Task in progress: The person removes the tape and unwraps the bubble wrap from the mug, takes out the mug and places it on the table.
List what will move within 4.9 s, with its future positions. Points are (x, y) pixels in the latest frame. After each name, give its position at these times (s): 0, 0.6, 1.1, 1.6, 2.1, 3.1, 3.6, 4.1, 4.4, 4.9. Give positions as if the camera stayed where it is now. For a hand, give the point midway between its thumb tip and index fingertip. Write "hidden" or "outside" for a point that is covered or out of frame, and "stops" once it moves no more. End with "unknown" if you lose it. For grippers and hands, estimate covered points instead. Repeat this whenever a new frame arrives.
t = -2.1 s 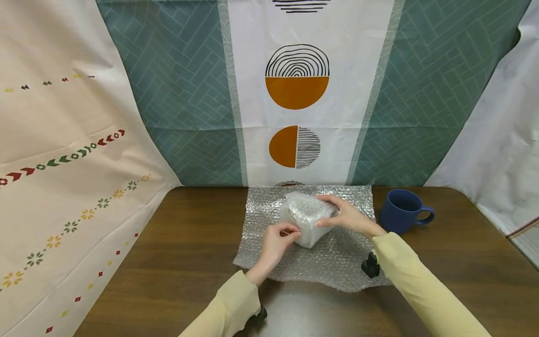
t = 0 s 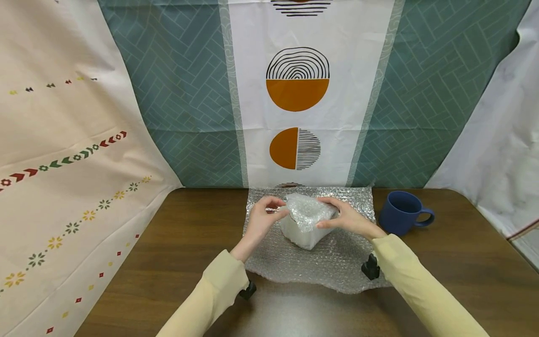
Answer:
clear bubble wrap sheet: (307, 222) (307, 222) (307, 221) (306, 221) (307, 221) (312, 218) (314, 217) stops
right hand: (316, 211) (316, 211) (316, 211) (315, 211) (316, 214) (332, 200) (343, 202) (347, 197) (351, 193) (352, 195)

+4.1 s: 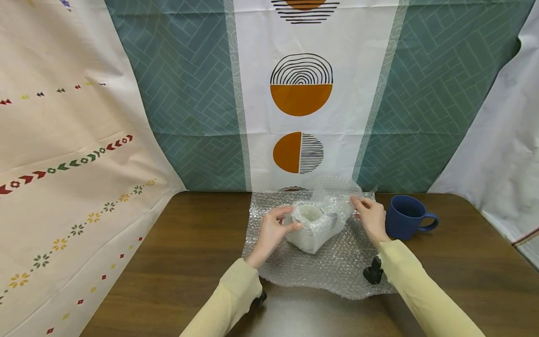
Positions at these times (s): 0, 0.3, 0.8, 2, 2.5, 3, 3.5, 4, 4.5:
right hand: (350, 201) (355, 198) (355, 200) (341, 199) (325, 205) (319, 210) (318, 212) stops

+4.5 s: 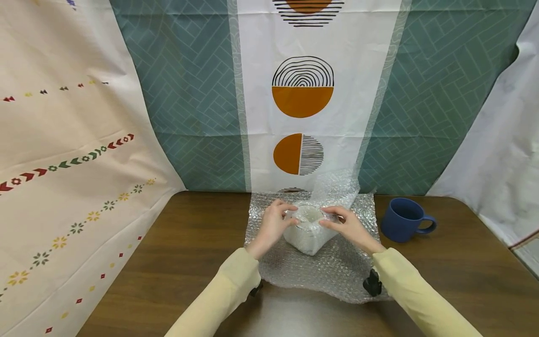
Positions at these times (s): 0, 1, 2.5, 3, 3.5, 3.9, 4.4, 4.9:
left hand: (296, 215) (286, 200) (260, 202) (264, 196) (270, 192) (271, 197) (272, 201) (270, 207)

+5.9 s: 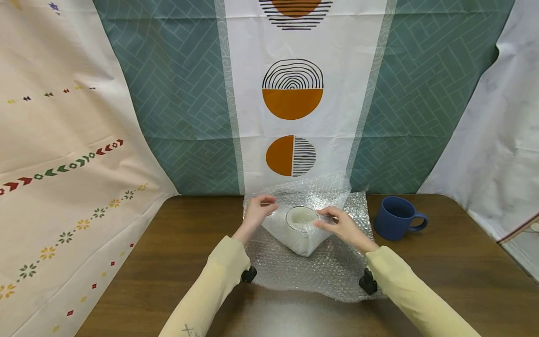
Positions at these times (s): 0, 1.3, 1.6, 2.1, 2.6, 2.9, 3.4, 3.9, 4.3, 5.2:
left hand: (274, 202) (291, 216) stops

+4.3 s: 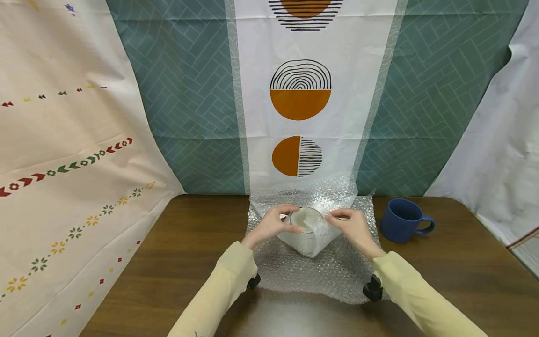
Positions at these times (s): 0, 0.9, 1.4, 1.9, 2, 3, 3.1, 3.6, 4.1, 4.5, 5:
clear bubble wrap sheet: (307, 217) (309, 219) (310, 221) (314, 223) (315, 223) (319, 227) stops
right hand: (325, 216) (326, 212) (335, 215) (349, 217) (350, 218) (357, 232) (358, 234) (364, 247) (366, 261) (365, 266) (364, 257)

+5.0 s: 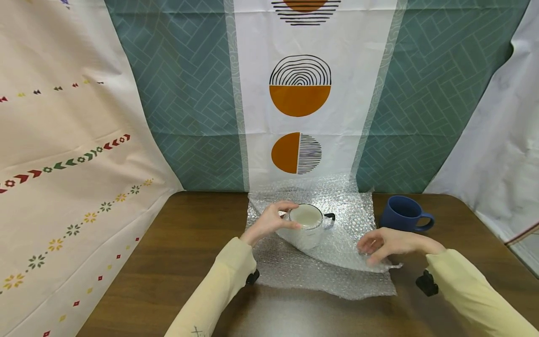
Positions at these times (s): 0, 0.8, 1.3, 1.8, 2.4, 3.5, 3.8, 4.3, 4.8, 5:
left hand: (298, 216) (298, 216) (298, 216) (297, 216) (297, 216) (299, 216) (299, 216) (294, 211) (288, 211) (285, 211)
right hand: (363, 254) (357, 224) (346, 209) (333, 202) (320, 205) (313, 209) stops

